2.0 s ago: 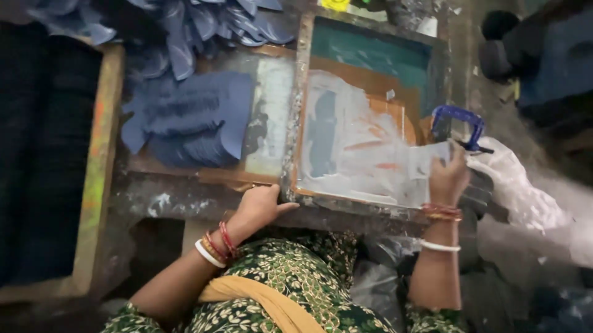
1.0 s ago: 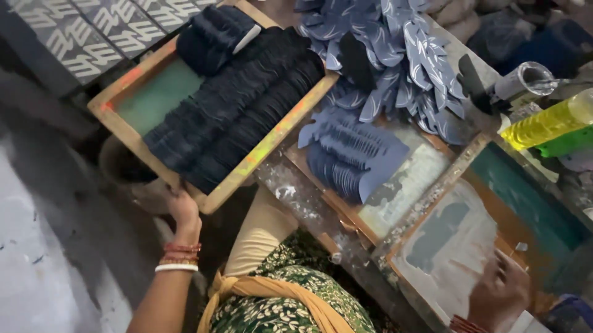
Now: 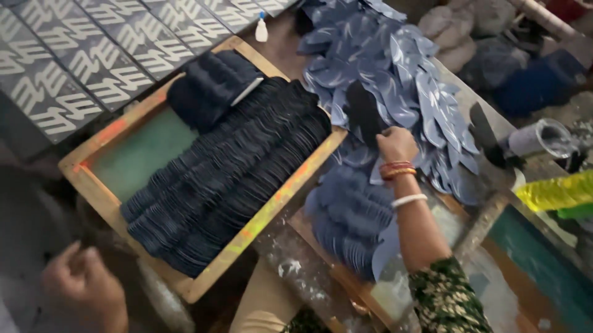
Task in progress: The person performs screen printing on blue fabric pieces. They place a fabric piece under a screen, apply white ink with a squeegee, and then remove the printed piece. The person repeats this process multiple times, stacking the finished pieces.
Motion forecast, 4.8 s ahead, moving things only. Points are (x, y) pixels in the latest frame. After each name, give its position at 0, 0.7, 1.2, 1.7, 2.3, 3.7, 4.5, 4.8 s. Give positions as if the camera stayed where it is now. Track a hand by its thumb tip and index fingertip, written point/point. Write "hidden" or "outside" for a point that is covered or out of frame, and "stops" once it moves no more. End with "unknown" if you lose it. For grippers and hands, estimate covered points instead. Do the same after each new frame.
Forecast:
small white bottle with blue tip: (261, 30) outside (206, 7) (141, 105) hidden hidden (158, 96) (158, 96)
heap of printed blue fabric pieces: (394, 83) (394, 83) (394, 83) (394, 83) (365, 78) (377, 74) (438, 57) (422, 17)
left hand: (98, 252)/(86, 252) outside (200, 0)/outside (130, 88)/(121, 81) (345, 119)/(328, 110) (356, 74)/(366, 80) (393, 42)/(390, 58) outside

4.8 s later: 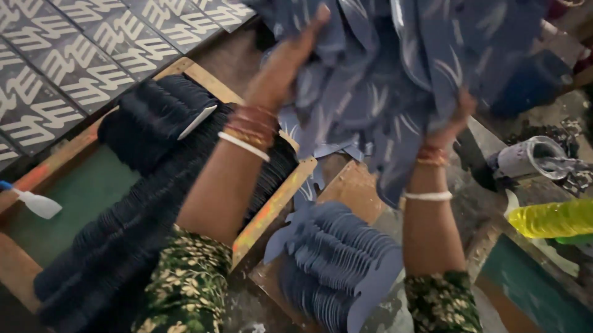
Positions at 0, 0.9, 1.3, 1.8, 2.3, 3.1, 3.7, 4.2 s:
wooden printing screen: (533, 287) (533, 287) (533, 287) (533, 287) (533, 287) outside outside outside
black fabric cutout: (473, 157) (460, 151) (444, 139) hidden hidden hidden hidden hidden
heap of printed blue fabric pieces: (389, 65) (304, 77) stops
left hand: (316, 27)/(320, 20) (159, 235)/(149, 214) (160, 256)/(154, 236) (157, 320)/(152, 302) outside outside outside/(373, 329) (344, 293)/(347, 293)
right hand: (461, 100)/(456, 87) (456, 170)/(469, 168) (447, 157)/(455, 155) (367, 82)/(389, 58) outside outside outside outside

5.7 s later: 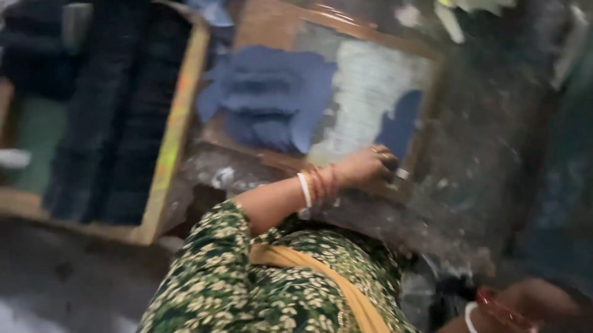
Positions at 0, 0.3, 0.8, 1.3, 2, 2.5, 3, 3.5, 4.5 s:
wooden printing screen: (563, 157) (514, 166) (439, 117) (446, 114) (482, 125) (589, 151) (573, 153) (578, 156) (587, 169)
small flat squeegee: hidden hidden (422, 189) (406, 75) (475, 216) outside outside outside outside
blue fabric cutout: (400, 128) (382, 130) (382, 130) (382, 130) (382, 130) (394, 138) hidden hidden hidden
blue fabric cutout: hidden hidden hidden hidden hidden (322, 102) (308, 108) (311, 105) (398, 125)
left hand: (384, 188)/(389, 180) (375, 206)/(389, 196) (346, 204)/(326, 194) (341, 212)/(320, 199) (378, 238)/(389, 219) (384, 114)/(383, 109) (297, 151)/(294, 144) (292, 154)/(291, 148) (381, 182)/(394, 175)
right hand: (525, 267)/(543, 258) (478, 239)/(485, 232) (419, 196)/(419, 183) (410, 99)/(401, 81) (442, 215)/(451, 206) outside (571, 283)/outside (585, 286)/outside outside

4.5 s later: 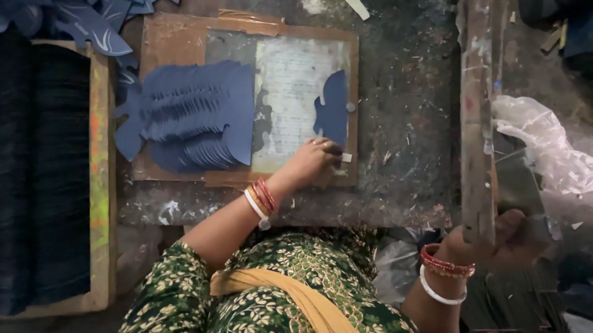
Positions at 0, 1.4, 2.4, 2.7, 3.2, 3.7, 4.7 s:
wooden printing screen: (480, 116) (375, 100) (503, 116) (521, 116) (520, 117) (491, 110) (373, 100)
small flat squeegee: (521, 190) (337, 191) hidden hidden (572, 199) (537, 184) (325, 171)
blue fabric cutout: hidden (215, 116) (215, 116) (241, 126) (347, 78) (336, 113) hidden
left hand: (330, 168)/(340, 158) (300, 212)/(279, 201) (251, 158)/(244, 134) (270, 172)/(270, 166) (351, 133)/(358, 128) (339, 176)/(347, 165) (302, 216)/(280, 203)
right hand: (519, 213)/(523, 206) (355, 201)/(335, 190) (516, 237)/(556, 236) (548, 248)/(579, 247) (536, 224)/(566, 229) (534, 210)/(545, 205) (337, 182)/(322, 171)

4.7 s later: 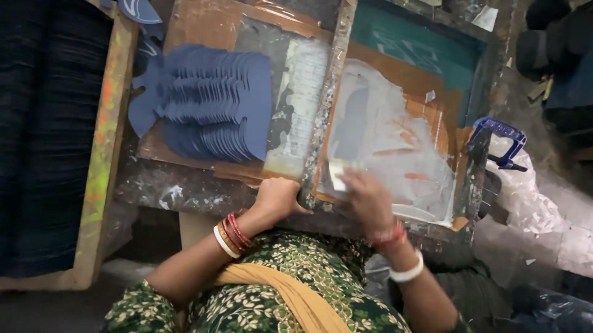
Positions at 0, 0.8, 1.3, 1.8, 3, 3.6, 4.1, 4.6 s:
wooden printing screen: (403, 116) (519, 150) (523, 141) (529, 168) (455, 141) (491, 148) (518, 155) (492, 143)
small flat squeegee: (343, 176) (540, 241) (552, 231) (559, 265) (452, 215) (519, 228) (548, 239) (521, 213)
blue fabric cutout: hidden (269, 102) (257, 89) (300, 118) (357, 137) (369, 125) (367, 113) (367, 116)
left hand: (310, 215)/(290, 199) (349, 120)/(346, 112) (259, 156)/(259, 139) (314, 173)/(317, 165) (344, 219)/(353, 210) (347, 185)/(364, 177) (351, 175)/(361, 168) (348, 178)/(356, 173)
right hand: (353, 188)/(340, 174) (530, 266)/(531, 255) (515, 255)/(542, 262) (544, 287)/(555, 283) (461, 227)/(461, 221) (517, 254)/(529, 245) (551, 258)/(566, 248) (520, 233)/(521, 226)

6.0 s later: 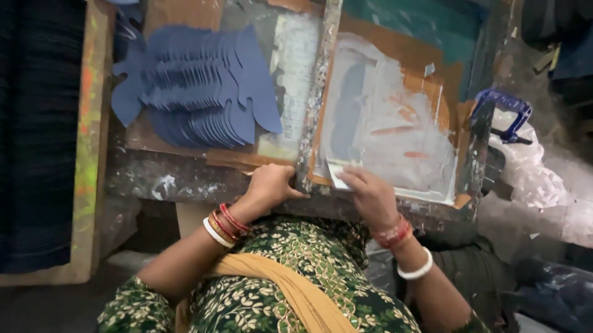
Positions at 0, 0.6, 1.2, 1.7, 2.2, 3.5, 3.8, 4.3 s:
wooden printing screen: (400, 102) (501, 126) (525, 135) (530, 141) (522, 140) (403, 100) (437, 108) (535, 122)
small flat squeegee: (343, 176) (527, 215) (559, 227) (562, 233) (560, 221) (339, 187) (428, 198) (576, 219)
blue fabric cutout: (262, 83) (262, 83) (275, 86) (360, 82) (352, 106) hidden (349, 127) (350, 90)
left hand: (306, 197)/(285, 182) (333, 120)/(324, 115) (282, 112)/(274, 106) (358, 139)/(362, 131) (341, 167)/(352, 160) (306, 202)/(284, 187) (353, 234)/(366, 207) (333, 73)/(330, 70)
right hand: (352, 186)/(342, 172) (518, 236)/(514, 229) (547, 255)/(578, 261) (554, 259)/(559, 252) (547, 246)/(564, 247) (351, 197)/(340, 184) (406, 203)/(412, 196) (541, 262)/(586, 268)

